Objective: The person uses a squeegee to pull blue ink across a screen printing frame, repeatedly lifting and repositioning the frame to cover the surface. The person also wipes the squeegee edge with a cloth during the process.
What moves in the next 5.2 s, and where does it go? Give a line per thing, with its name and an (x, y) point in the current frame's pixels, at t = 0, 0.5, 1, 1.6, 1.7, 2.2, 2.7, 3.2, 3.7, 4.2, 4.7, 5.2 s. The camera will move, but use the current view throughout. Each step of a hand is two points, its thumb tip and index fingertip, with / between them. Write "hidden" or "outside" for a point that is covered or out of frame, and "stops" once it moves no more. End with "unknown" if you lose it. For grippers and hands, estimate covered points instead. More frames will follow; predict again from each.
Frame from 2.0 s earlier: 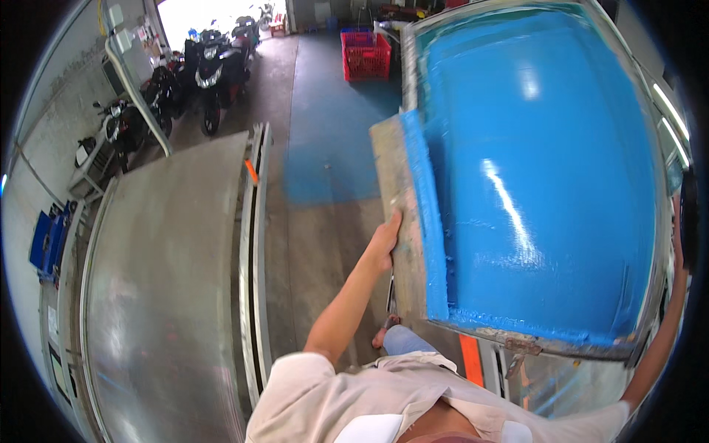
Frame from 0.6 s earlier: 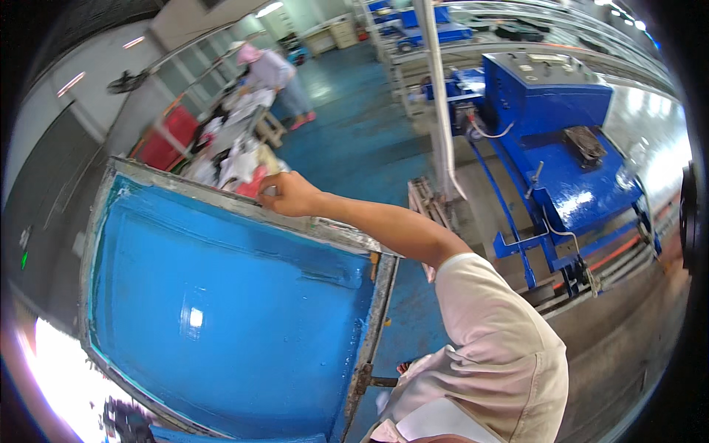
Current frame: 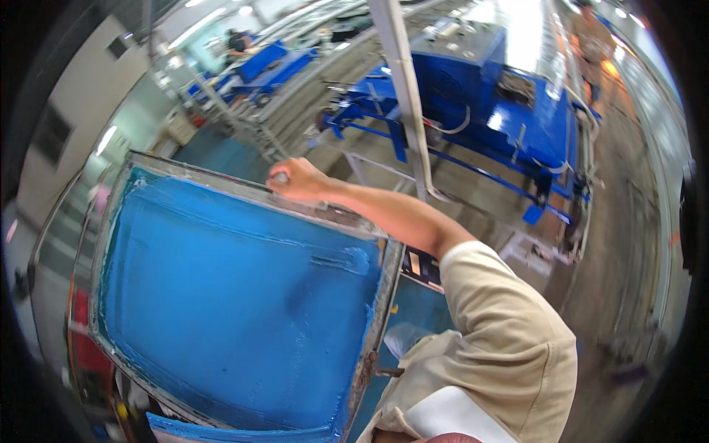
metal screen printing frame with blue mesh: (233, 299) (242, 160) (291, 101) (366, 54) (370, 50) (376, 35) (378, 17) (407, 4) (434, 23) (427, 22) (425, 36) (419, 30)
wooden squeegee: (238, 432) (190, 252) (219, 148) (289, 77) (305, 70) (349, 43) (368, 24) (404, 5) (436, 17) (428, 8) outside outside
left hand: (227, 414)/(224, 407) (178, 254)/(184, 253) (207, 145)/(222, 145) (281, 71)/(295, 78) (298, 64)/(310, 71) (347, 34)/(355, 44) (367, 14)/(375, 24) outside/(411, 5) (436, 9)/(439, 21) (426, 3)/(430, 11) outside outside
right hand: (268, 189)/(270, 183) (284, 89)/(292, 86) (309, 41)/(319, 38) (370, 3)/(384, 4) outside outside outside outside (390, 48)/(393, 55) (382, 54)/(385, 60) (390, 59)/(393, 67) (390, 50)/(393, 57)

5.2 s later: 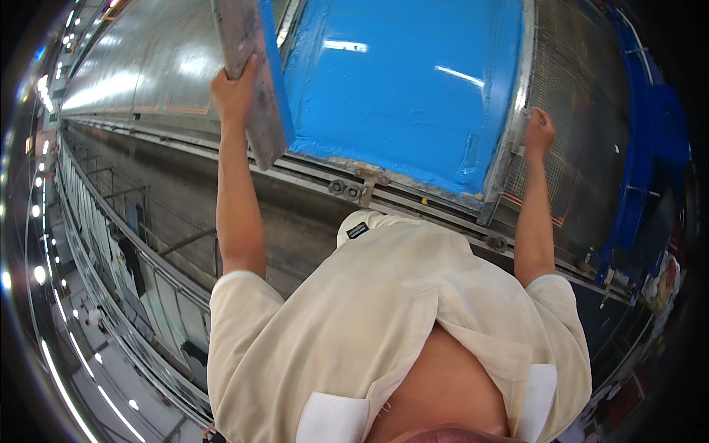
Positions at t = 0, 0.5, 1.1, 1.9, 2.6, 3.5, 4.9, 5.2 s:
wooden squeegee: (255, 66) (286, 48) (289, 67) (351, 51) (463, 97) (375, 93) (339, 60) (397, 51)
left hand: (256, 58)/(245, 67) (295, 48)/(276, 56) (292, 75)/(279, 75) (354, 69)/(334, 64) (461, 75)/(476, 89) (367, 92)/(374, 89) (351, 69)/(332, 70) (390, 58)/(384, 50)

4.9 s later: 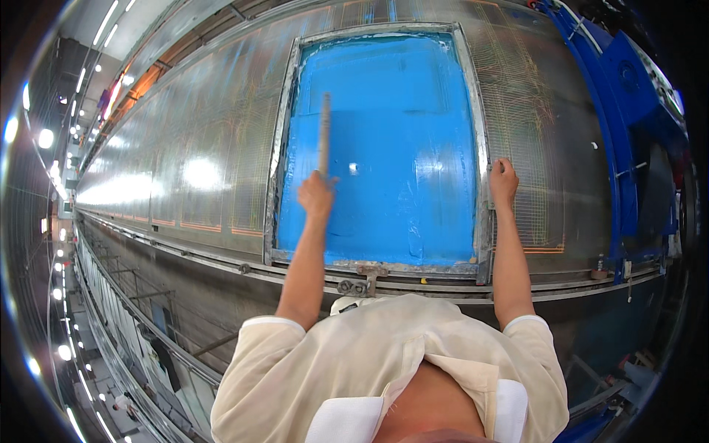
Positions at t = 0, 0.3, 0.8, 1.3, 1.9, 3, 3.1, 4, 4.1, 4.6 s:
metal screen printing frame with blue mesh: (379, 142) (379, 142) (379, 142) (379, 142) (379, 142) (381, 137) (366, 137) (313, 146) (319, 144) (319, 144)
wooden squeegee: (323, 172) (369, 151) (369, 47) (372, 104) (365, 252) (362, 247) (350, 240) (285, 251) (288, 234) (306, 88)
left hand: (335, 178)/(319, 182) (365, 160)/(358, 153) (363, 53)/(363, 45) (367, 110)/(367, 103) (352, 254)/(361, 244) (344, 254)/(352, 240) (332, 246)/(339, 233) (275, 253)/(280, 243) (276, 233)/(282, 224) (296, 92)/(299, 86)
right hand: (497, 161)/(497, 159) (498, 164)/(498, 164) (504, 178)/(506, 181) (504, 171)/(504, 173) (496, 156)/(496, 156) (511, 150)/(511, 148) (490, 145)/(491, 143) (425, 154)/(428, 153) (425, 156)/(430, 156) (425, 166)/(429, 169)

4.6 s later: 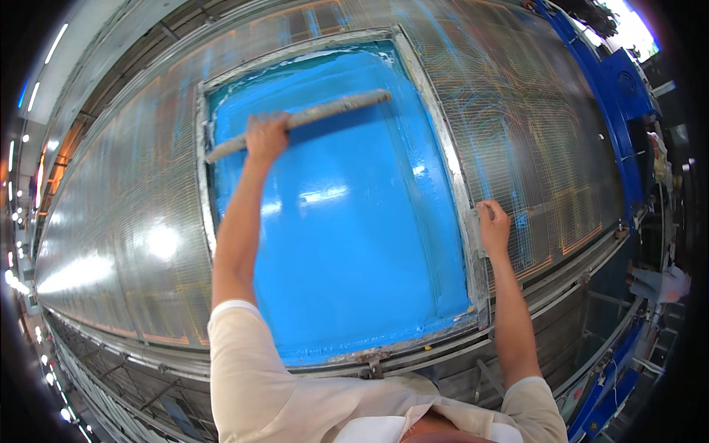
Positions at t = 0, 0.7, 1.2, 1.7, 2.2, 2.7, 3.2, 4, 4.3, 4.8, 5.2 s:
metal screen printing frame with blue mesh: (330, 199) (330, 199) (327, 201) (305, 207) (227, 226) (227, 229) (227, 229) (227, 229) (230, 247) (206, 235) (182, 227)
wooden squeegee: (296, 122) (309, 148) (352, 336) (338, 339) (243, 342) (253, 360) (203, 188) (218, 249) (256, 354) (242, 365) (208, 370)
left hand: (282, 130)/(286, 121) (301, 158)/(298, 147) (340, 342)/(349, 331) (326, 346)/(331, 334) (233, 350)/(234, 340) (242, 367)/(243, 355) (192, 191)/(195, 182) (209, 250)/(214, 244) (250, 356)/(253, 348) (236, 369)/(234, 359) (199, 375)/(200, 365)
right hand: (481, 205)/(480, 205) (476, 202)/(476, 200) (465, 188)/(463, 185) (472, 179)/(472, 173) (344, 221)/(347, 215) (344, 225)/(348, 219) (349, 237)/(356, 231) (357, 228)/(366, 224) (368, 221)/(378, 212) (373, 213)/(375, 206) (317, 237)/(323, 227)

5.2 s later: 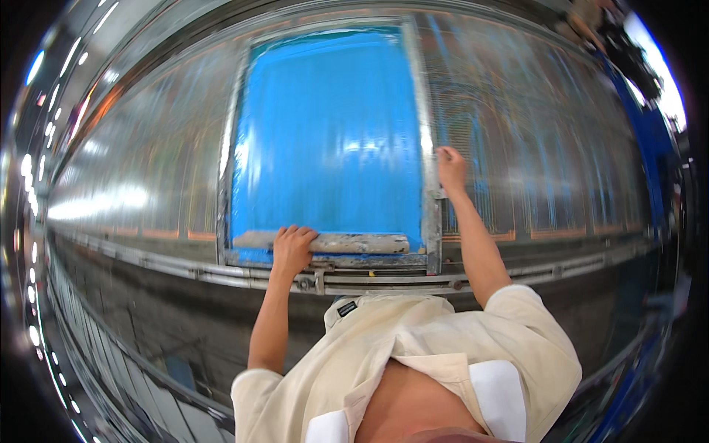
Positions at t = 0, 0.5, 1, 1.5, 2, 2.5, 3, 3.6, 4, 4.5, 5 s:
wooden squeegee: (321, 243) (322, 268) (319, 162) (323, 55) (325, 180) (312, 250) (307, 259) (300, 262) (300, 257) (302, 259) (300, 264)
left hand: (307, 248)/(316, 236) (302, 275)/(313, 258) (304, 165)/(316, 153) (316, 58)/(321, 54) (299, 185)/(313, 169) (284, 256)/(295, 241) (291, 265)/(301, 250) (290, 264)/(297, 251) (291, 258)/(298, 247) (292, 259)/(299, 249) (291, 265)/(299, 252)
right hand: (440, 151)/(440, 151) (435, 153)/(436, 155) (441, 160)/(445, 159) (444, 170)/(446, 170) (436, 160)/(439, 159) (555, 237)/(562, 231) (582, 268)/(586, 285) stops

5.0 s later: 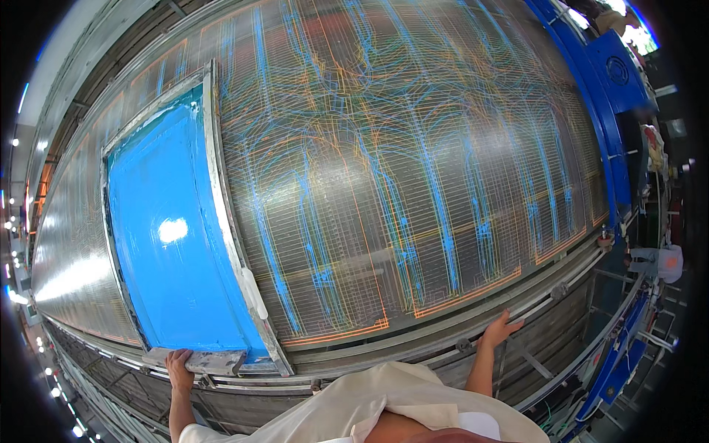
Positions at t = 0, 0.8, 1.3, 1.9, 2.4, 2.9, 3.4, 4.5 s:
metal screen printing frame with blue mesh: (175, 227) (175, 227) (175, 227) (175, 227) (175, 227) (175, 227) (181, 238) (187, 241)
wooden squeegee: (195, 361) (195, 362) (194, 360) (193, 355) (192, 355) (196, 351) (196, 349) (144, 149)
left hand: (189, 364)/(190, 353) (190, 365)/(189, 354) (188, 363)/(188, 351) (187, 361)/(188, 350) (187, 359)/(188, 349) (192, 356)/(191, 344) (191, 353)/(189, 346) (141, 156)/(144, 147)
right hand: (509, 309)/(521, 320) (509, 311)/(523, 320) (506, 307)/(521, 317) (506, 307)/(520, 316) (505, 307)/(520, 317) (500, 295)/(525, 301) (265, 240)/(276, 228) (269, 262)/(281, 263)

